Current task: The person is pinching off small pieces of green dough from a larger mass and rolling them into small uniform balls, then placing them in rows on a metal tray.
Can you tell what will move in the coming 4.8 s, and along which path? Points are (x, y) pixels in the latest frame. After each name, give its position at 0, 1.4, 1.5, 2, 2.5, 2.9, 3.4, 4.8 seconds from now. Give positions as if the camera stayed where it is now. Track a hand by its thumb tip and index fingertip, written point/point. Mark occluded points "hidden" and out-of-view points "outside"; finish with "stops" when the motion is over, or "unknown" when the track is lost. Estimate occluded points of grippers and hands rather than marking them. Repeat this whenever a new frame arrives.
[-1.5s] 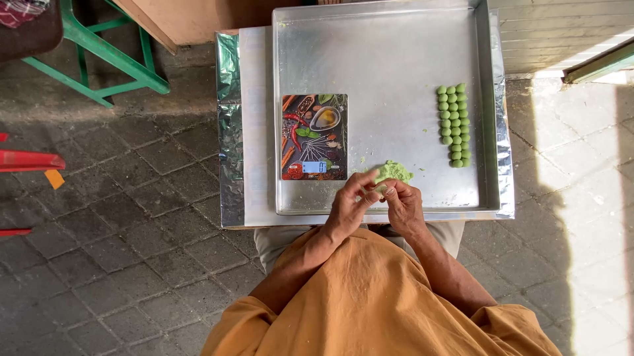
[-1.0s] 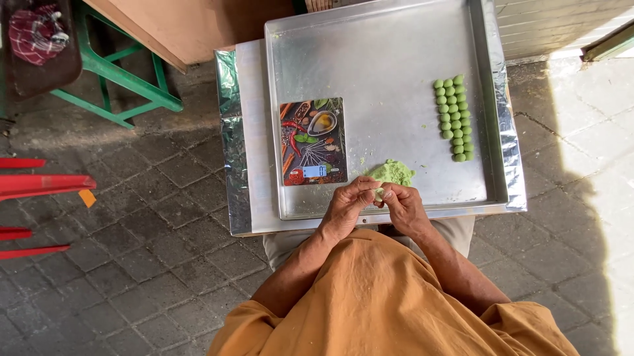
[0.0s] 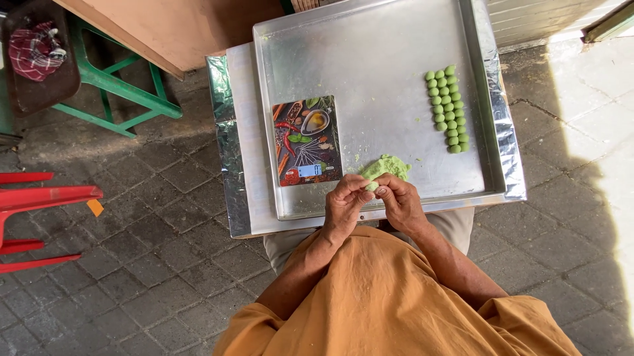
left hand: (373, 193)/(370, 183) (363, 183)/(362, 173) (368, 183)/(366, 173) (369, 180)/(371, 176) (365, 182)/(371, 185) (366, 186)/(371, 183) (364, 186)/(364, 179) (373, 180)/(378, 185)
right hand: (378, 185)/(371, 190) (373, 169)/(369, 171) (369, 176)/(369, 170) (380, 172)/(376, 172) (366, 195)/(375, 174) (374, 188)/(381, 180) (368, 189)/(368, 176) (382, 178)/(375, 176)

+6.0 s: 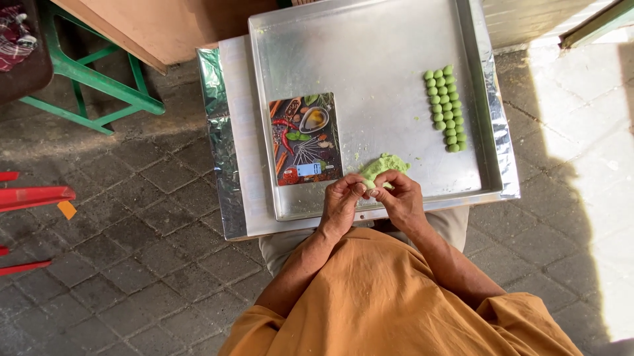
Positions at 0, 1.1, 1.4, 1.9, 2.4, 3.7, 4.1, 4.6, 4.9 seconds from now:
left hand: (365, 183)/(367, 180) (368, 181)/(375, 184) (371, 187)/(381, 195) (372, 183)/(375, 186) (363, 181)/(368, 176) (369, 182)/(373, 180) (373, 180)/(373, 191) (363, 178)/(365, 182) (365, 181)/(368, 177)
right hand: (368, 189)/(372, 182) (377, 182)/(374, 176) (375, 188)/(378, 173) (374, 195)/(375, 185) (370, 188)/(376, 178) (386, 174)/(374, 191) (379, 182)/(378, 170) (367, 191)/(369, 177) (373, 178)/(374, 169)

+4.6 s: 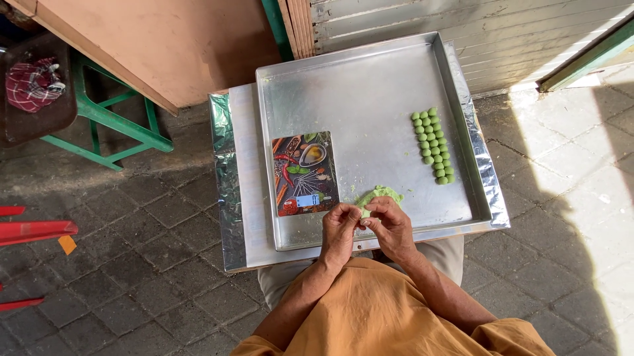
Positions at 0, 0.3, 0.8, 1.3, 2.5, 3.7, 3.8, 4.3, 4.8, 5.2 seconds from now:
small green dough ball: (365, 214) (364, 212) (364, 215) (372, 213) (365, 212) (370, 213) (371, 216) (378, 208) (373, 209) (364, 213)
left hand: (358, 208)/(361, 212) (360, 211)/(363, 207) (356, 211)/(361, 216) (369, 217)/(371, 207) (366, 212)/(361, 200) (365, 212)/(372, 214) (367, 214)/(374, 220) (373, 211)/(376, 205) (370, 214)/(373, 203) (364, 215)/(363, 201)
right hand: (362, 220)/(363, 207) (368, 208)/(368, 200) (360, 221)/(364, 216) (375, 212)/(374, 208) (373, 209)/(369, 203) (371, 218)/(374, 209) (370, 220)/(370, 210) (379, 210)/(377, 203) (378, 209)/(375, 204) (371, 211)/(369, 211)

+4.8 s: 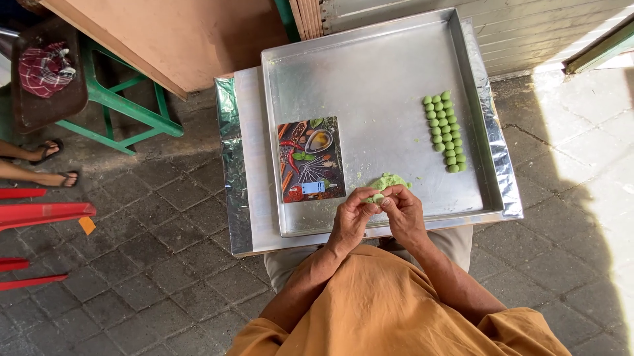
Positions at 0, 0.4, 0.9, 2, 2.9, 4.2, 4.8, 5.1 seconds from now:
left hand: (374, 203)/(377, 192) (369, 204)/(368, 189) (367, 197)/(367, 185) (378, 196)/(381, 189) (371, 196)/(368, 170) (322, 187)/(339, 154) (329, 193)/(358, 166) (315, 215)/(346, 166)
right hand: (383, 197)/(380, 192) (376, 200)/(374, 199) (369, 199)/(370, 186) (387, 195)/(384, 195) (366, 195)/(374, 159) (354, 233)/(357, 187) (356, 255)/(349, 203) (348, 248)/(342, 204)

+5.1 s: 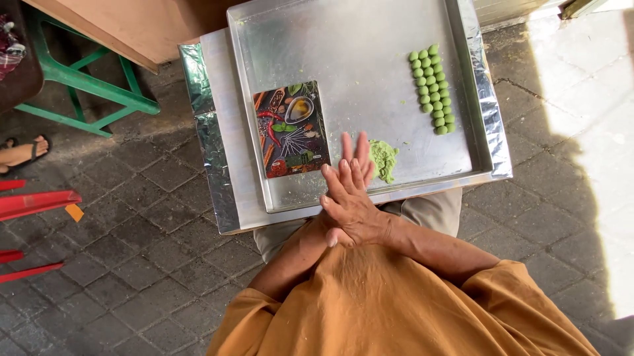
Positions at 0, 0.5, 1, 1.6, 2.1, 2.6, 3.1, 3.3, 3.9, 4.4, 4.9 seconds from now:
left hand: (295, 191)/(326, 136) (333, 208)/(335, 166) (316, 164)/(346, 130) (317, 211)/(330, 150) (333, 208)/(335, 162) (333, 172)/(333, 137) (300, 159)/(327, 125) (333, 171)/(343, 139) (300, 160)/(335, 127) (288, 164)/(310, 123) (298, 193)/(305, 139)
right hand: (333, 222)/(323, 177) (339, 202)/(340, 152) (345, 197)/(345, 145) (340, 199)/(343, 146) (336, 210)/(333, 161) (337, 200)/(337, 154) (338, 195)/(335, 152) (331, 234)/(314, 187) (337, 193)/(332, 152) (319, 207)/(314, 159) (327, 212)/(317, 156)

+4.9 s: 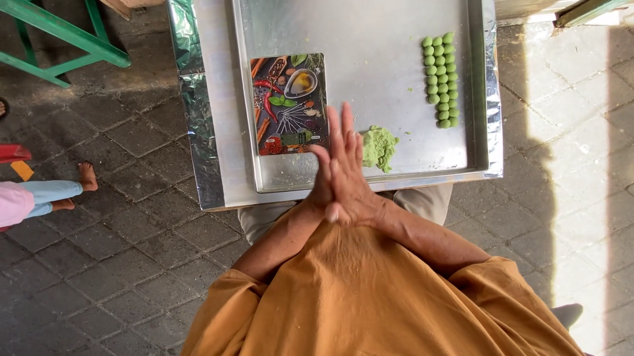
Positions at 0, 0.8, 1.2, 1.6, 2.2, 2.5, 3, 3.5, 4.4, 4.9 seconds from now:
small green dough ball: hidden hidden hidden hidden hidden hidden (337, 154) (344, 161) (433, 108) (432, 108)
left hand: (308, 180)/(320, 121) (314, 168)/(333, 124) (310, 172)/(322, 123) (303, 176)/(319, 129) (314, 180)/(332, 126) (319, 168)/(338, 122) (300, 129)/(343, 107) (308, 136)/(350, 113) (298, 145)/(329, 121) (358, 159)/(360, 139)
right hand: (336, 202)/(334, 142) (347, 177)/(352, 123) (340, 192)/(339, 135) (344, 179)/(347, 124) (341, 212)/(342, 151) (334, 218)/(332, 155) (352, 164)/(351, 150) (343, 167)/(345, 152) (433, 114)/(441, 105) (418, 128)/(416, 126)

